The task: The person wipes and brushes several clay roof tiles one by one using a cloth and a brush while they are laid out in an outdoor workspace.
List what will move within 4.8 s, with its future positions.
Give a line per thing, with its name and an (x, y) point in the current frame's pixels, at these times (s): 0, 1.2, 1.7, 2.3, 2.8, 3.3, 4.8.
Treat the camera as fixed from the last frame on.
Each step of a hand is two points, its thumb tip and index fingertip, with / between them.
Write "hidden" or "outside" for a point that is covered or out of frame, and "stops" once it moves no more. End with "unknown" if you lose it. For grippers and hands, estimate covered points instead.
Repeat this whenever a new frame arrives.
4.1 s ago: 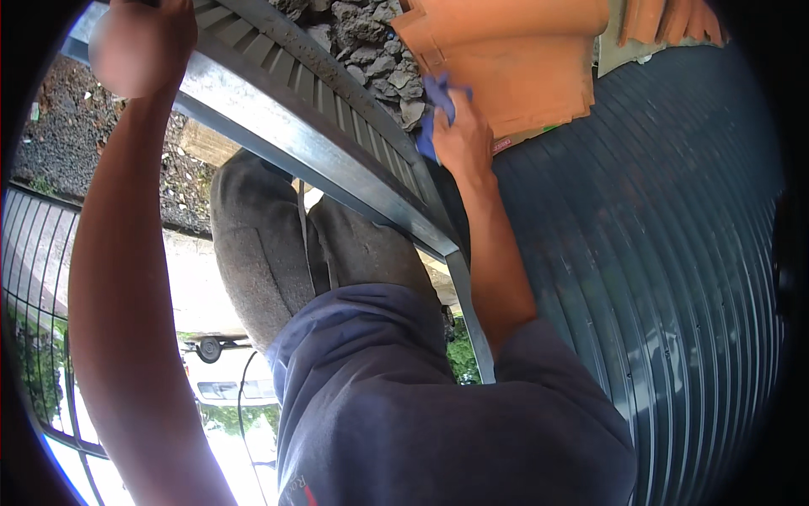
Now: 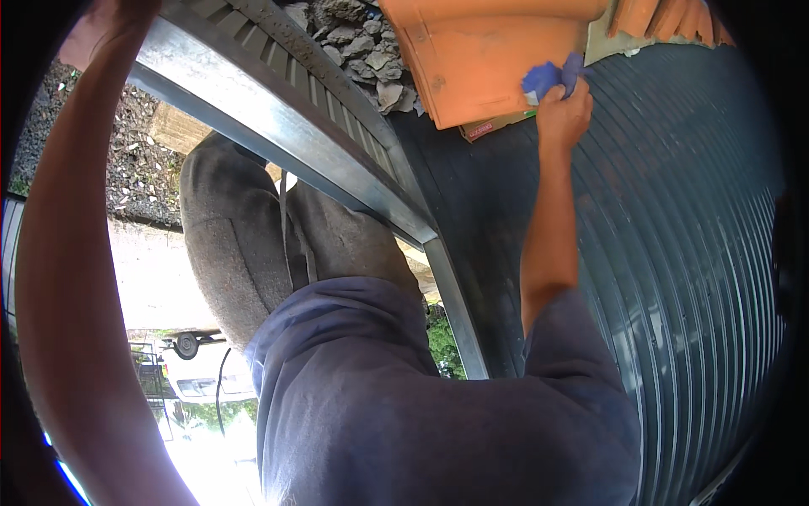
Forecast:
blue cleaning cloth: (554, 80) (444, 166) (447, 179) (450, 90) (568, 81) (560, 55) (580, 51)
right hand: (511, 102)/(513, 89) (444, 136)/(439, 120) (446, 143)/(441, 134) (476, 87)/(471, 73) (567, 98)/(577, 89) (567, 52)/(577, 48) (585, 58)/(585, 41)

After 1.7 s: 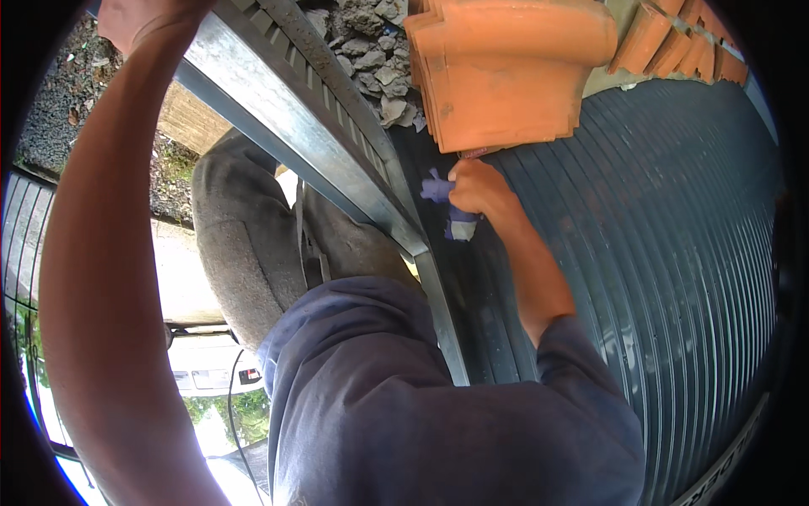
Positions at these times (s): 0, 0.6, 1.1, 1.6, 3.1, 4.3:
blue cleaning cloth: (451, 204) (465, 122) (571, 124) (568, 101) (586, 98) (596, 29)
right hand: (455, 171)/(450, 161) (488, 123)/(485, 109) (567, 140)/(578, 131) (574, 99)/(584, 95) (590, 105)/(593, 90) (610, 29)/(609, 28)

